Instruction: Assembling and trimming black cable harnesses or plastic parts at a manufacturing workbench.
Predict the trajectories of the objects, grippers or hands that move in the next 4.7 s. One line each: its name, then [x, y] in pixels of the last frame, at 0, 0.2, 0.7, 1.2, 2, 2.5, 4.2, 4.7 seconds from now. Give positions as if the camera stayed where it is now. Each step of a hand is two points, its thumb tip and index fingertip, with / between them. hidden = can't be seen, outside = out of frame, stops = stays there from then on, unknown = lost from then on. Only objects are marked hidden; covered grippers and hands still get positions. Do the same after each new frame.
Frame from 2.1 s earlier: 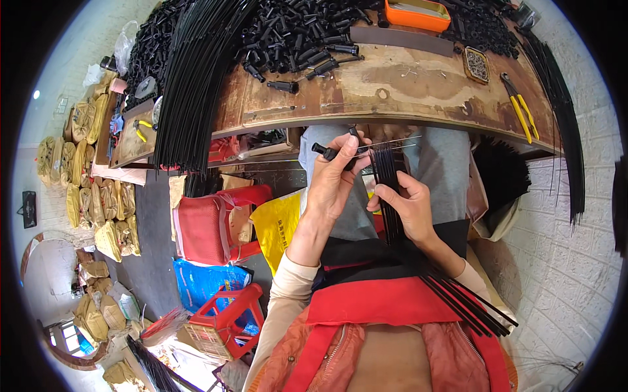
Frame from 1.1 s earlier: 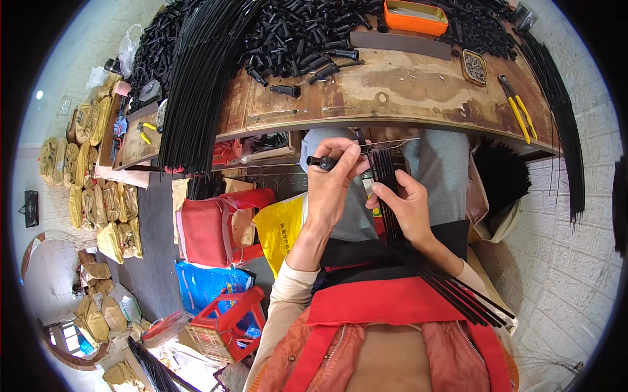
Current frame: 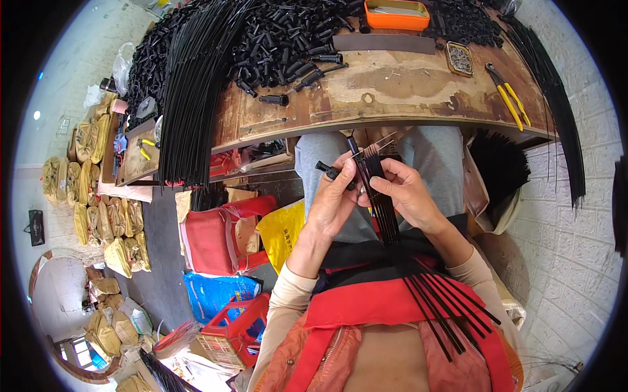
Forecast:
black plastic runner sleeve: [332, 171] [331, 174] [347, 120] [356, 117] [352, 125] [350, 129] [345, 132] [339, 133]
left hand: [349, 160]/[363, 149] [351, 159]/[369, 151] [372, 120]/[380, 106] [357, 127]/[353, 117] [351, 138]/[346, 117] [347, 144]/[339, 121] [351, 163]/[327, 121] [348, 160]/[323, 122]
right hand: [375, 178]/[367, 175] [375, 180]/[366, 174] [377, 181]/[365, 168] [379, 177]/[368, 168] [377, 173]/[366, 164] [374, 174]/[362, 166] [370, 178]/[356, 165] [369, 179]/[356, 165]

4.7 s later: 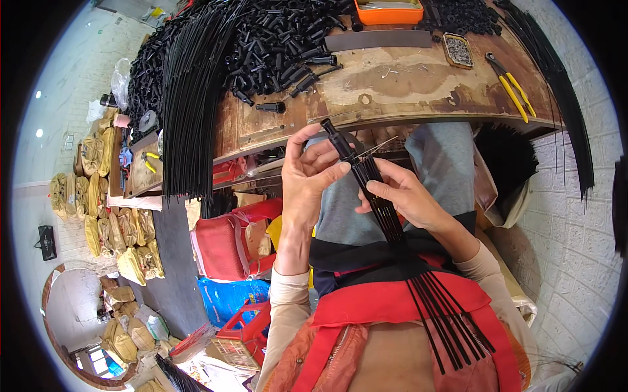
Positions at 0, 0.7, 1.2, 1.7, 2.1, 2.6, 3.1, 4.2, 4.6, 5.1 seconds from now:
bundle of thin black ribs threaded with wire: [388, 220] [379, 200] [347, 180] [341, 180] [342, 182] [343, 186] [337, 163] [337, 167] [342, 170] [339, 175]
black plastic runner sleeve: [337, 139] [337, 130] [311, 126] [303, 129] [306, 129] [310, 132] [331, 107] [325, 117] [329, 119] [318, 127]
left hand: [347, 167]/[319, 128] [350, 167]/[344, 146] [323, 161]/[324, 139] [323, 158]/[320, 134] [326, 161]/[324, 134] [325, 162]/[326, 131] [353, 141]/[342, 129] [357, 146]/[347, 136] [356, 148]/[353, 140] [352, 156]/[354, 156]
right hand: [370, 184]/[356, 170] [369, 180]/[355, 165] [353, 175]/[349, 168] [347, 170]/[340, 168] [350, 172]/[342, 167] [352, 173]/[341, 170] [356, 156]/[353, 149] [359, 160]/[358, 156] [362, 159]/[359, 158] [355, 165]/[334, 160]

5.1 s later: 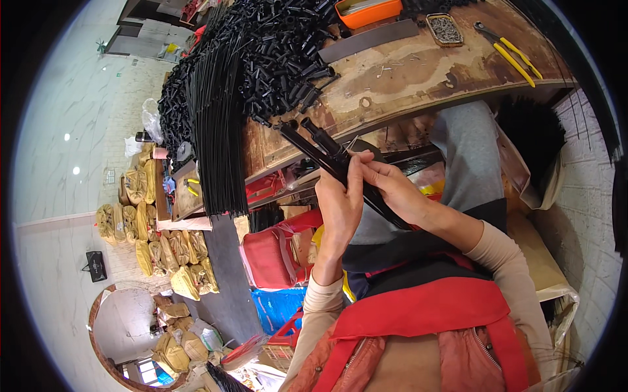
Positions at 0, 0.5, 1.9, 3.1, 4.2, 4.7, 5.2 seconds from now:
bundle of thin black ribs threaded with wire: [348, 178] [358, 175] [383, 177] [372, 182] [368, 179] stops
black plastic runner sleeve: [322, 138] [342, 145] [384, 149] [370, 152] [362, 150] stops
large yellow-handled cutting pliers: [506, 50] [506, 50] [439, 171] [438, 191] [427, 159] stops
left hand: [355, 160]/[360, 159] [374, 164]/[376, 159] [409, 183]/[415, 153] [394, 184]/[407, 173] [390, 174]/[385, 178] [393, 175]/[391, 184] [392, 174]/[390, 185]
right hand: [363, 167]/[345, 165] [445, 141]/[441, 128] [453, 169]/[434, 138] [448, 176]/[456, 211] [448, 156]/[419, 126] [448, 154]/[419, 123] [447, 149]/[416, 117]

